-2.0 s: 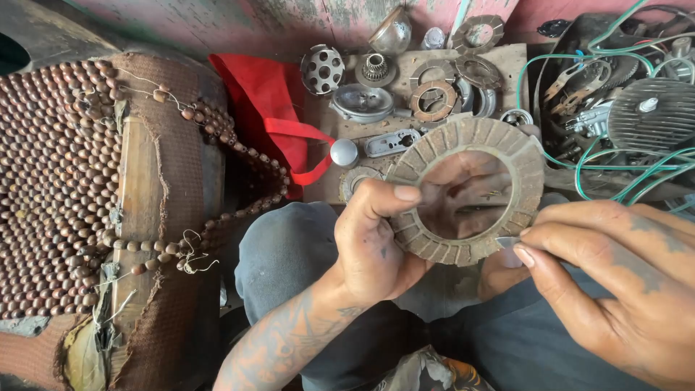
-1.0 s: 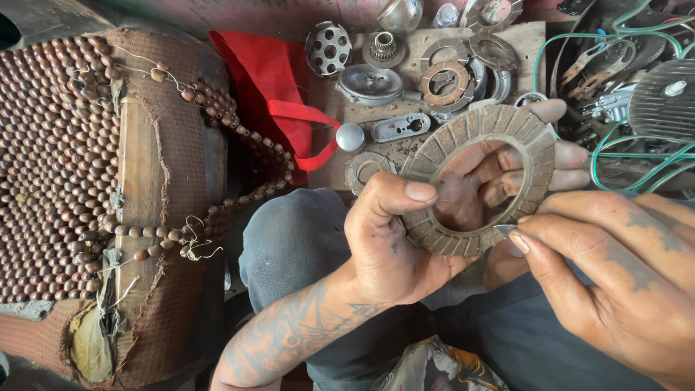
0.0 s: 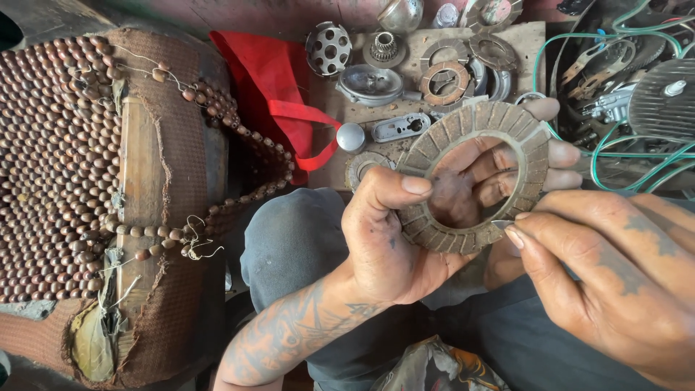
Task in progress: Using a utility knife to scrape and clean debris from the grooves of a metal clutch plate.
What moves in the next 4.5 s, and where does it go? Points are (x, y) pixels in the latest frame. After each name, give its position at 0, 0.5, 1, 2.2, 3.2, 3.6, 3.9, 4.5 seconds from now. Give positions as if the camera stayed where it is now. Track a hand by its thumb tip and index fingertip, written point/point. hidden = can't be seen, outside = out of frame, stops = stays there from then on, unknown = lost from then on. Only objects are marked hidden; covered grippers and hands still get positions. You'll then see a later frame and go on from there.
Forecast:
ring-shaped grooved clutch plate: (472, 177) (474, 178) (475, 179) (476, 183) (475, 181) (472, 180) (476, 181) (482, 188)
yellow utility knife: (508, 225) (573, 233) (577, 232) (559, 234) (544, 240) (543, 240) (560, 233) (551, 237)
left hand: (414, 185)/(515, 146) (417, 185)/(517, 143) (417, 189)/(513, 148) (424, 187)/(519, 153) (424, 173)/(505, 158) (418, 170)/(505, 157) (424, 175)/(510, 161) (432, 178)/(509, 172)
right hand: (522, 222)/(521, 219) (515, 226)/(519, 223) (518, 224)/(523, 219) (507, 237)/(513, 226) (507, 250)/(507, 242) (510, 250)/(505, 242) (513, 235)/(512, 226) (514, 241)/(508, 232)

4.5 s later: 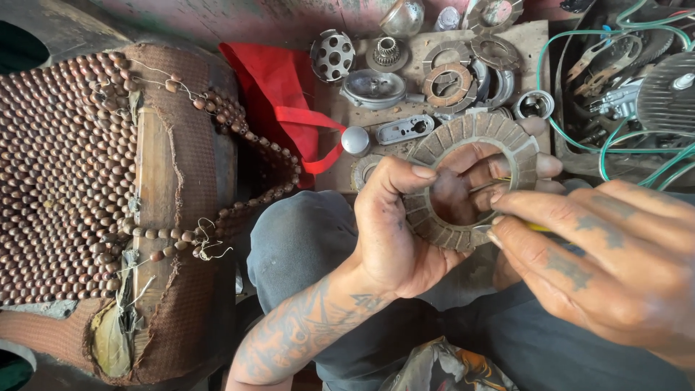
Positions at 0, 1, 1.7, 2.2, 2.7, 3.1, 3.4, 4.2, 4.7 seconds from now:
ring-shaped grooved clutch plate: (471, 181) (469, 181) (468, 181) (469, 180) (466, 181) (461, 178) (453, 174) (447, 177) (449, 179)
yellow utility knife: (539, 227) (541, 234) (539, 236) (537, 243) (594, 221) (588, 219) (574, 214) (555, 221) (549, 217)
left hand: (424, 173)/(498, 166) (418, 175)/(497, 160) (422, 173)/(497, 160) (427, 172)/(502, 160) (413, 193)/(496, 140) (409, 192)/(483, 134) (402, 191)/(480, 133) (398, 183)/(469, 138) (399, 184)/(472, 137)
right hand: (504, 232)/(498, 223) (517, 244)/(507, 231) (513, 253)/(507, 229) (508, 255)/(502, 238) (530, 235)/(529, 217) (533, 205)/(539, 214) (522, 208)/(536, 218) (506, 215)/(518, 224) (506, 216)/(518, 222)

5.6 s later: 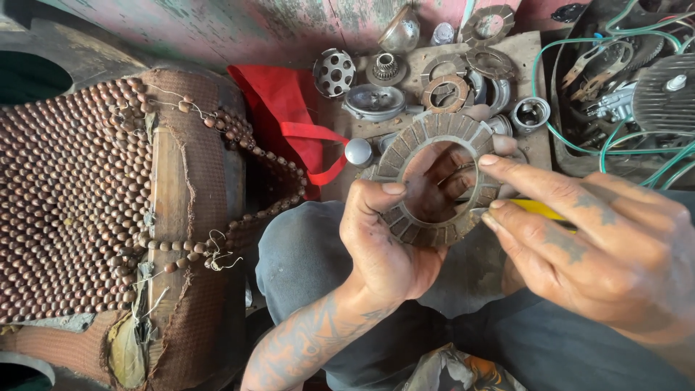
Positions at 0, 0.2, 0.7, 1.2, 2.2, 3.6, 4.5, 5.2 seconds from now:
left hand: (395, 186)/(457, 147) (398, 188)/(456, 143) (397, 186)/(459, 149) (395, 186)/(462, 152) (388, 183)/(458, 145) (385, 196)/(448, 143) (386, 192)/(446, 143) (384, 201)/(443, 149)
right hand: (486, 212)/(506, 217) (484, 213)/(494, 216) (491, 199)/(504, 212) (490, 204)/(507, 214) (493, 205)/(509, 213) (490, 208)/(511, 221) (488, 205)/(516, 224) (486, 215)/(517, 237)

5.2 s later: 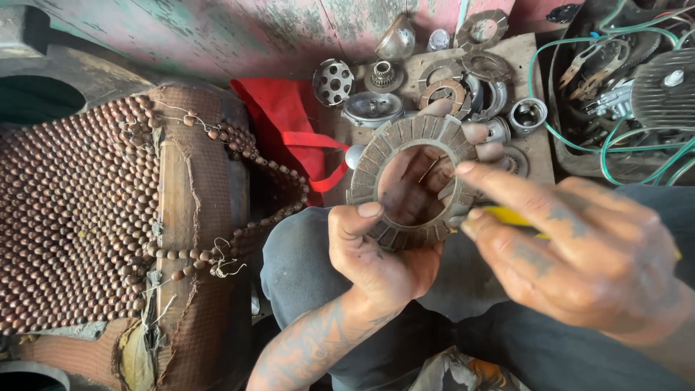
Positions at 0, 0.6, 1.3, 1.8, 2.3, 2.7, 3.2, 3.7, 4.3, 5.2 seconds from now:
ring-shaped grooved clutch plate: (415, 182) (418, 185) (413, 185) (396, 216) (387, 183) (431, 175) (447, 181) (431, 184) (431, 185) (436, 194)
yellow utility knife: (510, 217) (514, 213) (524, 222) (622, 188) (679, 168) (607, 228) (564, 227) (532, 228) (514, 230) (491, 233)
left hand: (372, 203)/(427, 152) (371, 212)/(425, 150) (374, 214)/(439, 104) (325, 247)/(429, 117) (311, 206)/(379, 78) (332, 161)/(453, 73) (378, 151)/(481, 124) (370, 159)/(451, 132) (380, 153)/(447, 143) (399, 154)/(458, 151)

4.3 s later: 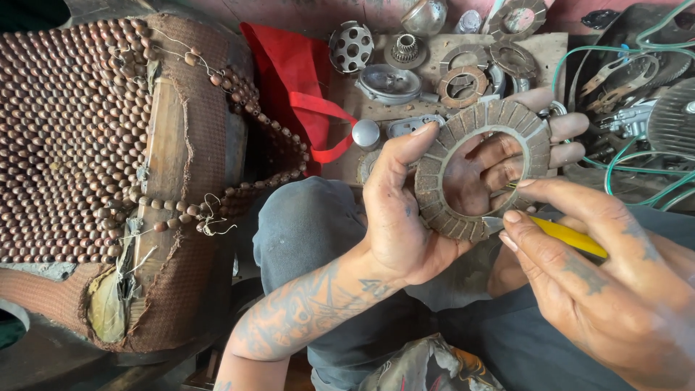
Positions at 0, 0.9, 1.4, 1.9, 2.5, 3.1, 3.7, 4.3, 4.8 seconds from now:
ring-shaped grooved clutch plate: (482, 171) (476, 182) (482, 197) (481, 185) (485, 184) (558, 209) (528, 179) (524, 187) (525, 188)
yellow utility knife: (557, 232) (530, 232) (521, 234) (539, 228) (567, 244) outside (615, 222) (584, 227) (592, 221)
left hand: (428, 127)/(513, 126) (442, 132)/(513, 139) (461, 138)/(504, 170) (445, 133)/(505, 153) (410, 218)/(479, 101) (528, 179)/(527, 193) (536, 190)/(521, 162) (535, 205)/(521, 166) (538, 201)/(488, 191)
right hand: (508, 224)/(504, 221) (513, 234)/(488, 226) (511, 253)/(489, 237) (503, 242)/(495, 229) (542, 210)/(535, 169) (681, 178)/(678, 125) (592, 238)/(614, 169) (577, 226)/(594, 192) (583, 219)/(616, 191)

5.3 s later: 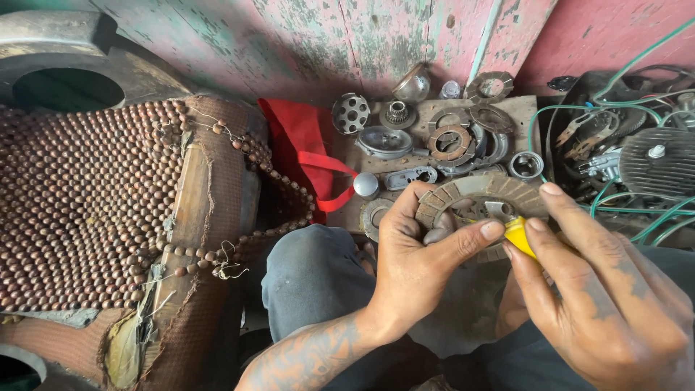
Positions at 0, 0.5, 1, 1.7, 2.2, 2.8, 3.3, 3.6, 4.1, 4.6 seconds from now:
ring-shaped grooved clutch plate: (481, 217) (482, 218) (487, 216) (506, 218) (500, 217) (491, 222) (496, 225) (494, 227) (491, 228) (485, 228)
yellow utility knife: (522, 238) (527, 231) (524, 226) (544, 226) (535, 231) (529, 234) (533, 235) (533, 238) (533, 234) (532, 229)
left hand: (495, 226)/(463, 215) (488, 220)/(452, 223) (487, 215)/(453, 231) (471, 211)/(462, 234) (514, 245)/(479, 226) (495, 226)/(461, 236) (509, 244)/(468, 239) (508, 245)/(458, 243) (508, 237)/(462, 244) (507, 231)/(483, 224)
right hand: (512, 234)/(533, 221) (508, 236)/(531, 217) (509, 232)/(523, 210) (530, 231)/(551, 206) (523, 243)/(536, 215) (513, 240)/(531, 216) (522, 243)/(535, 221) (524, 247)/(533, 225) (521, 246)/(532, 217) (519, 235)/(531, 212)

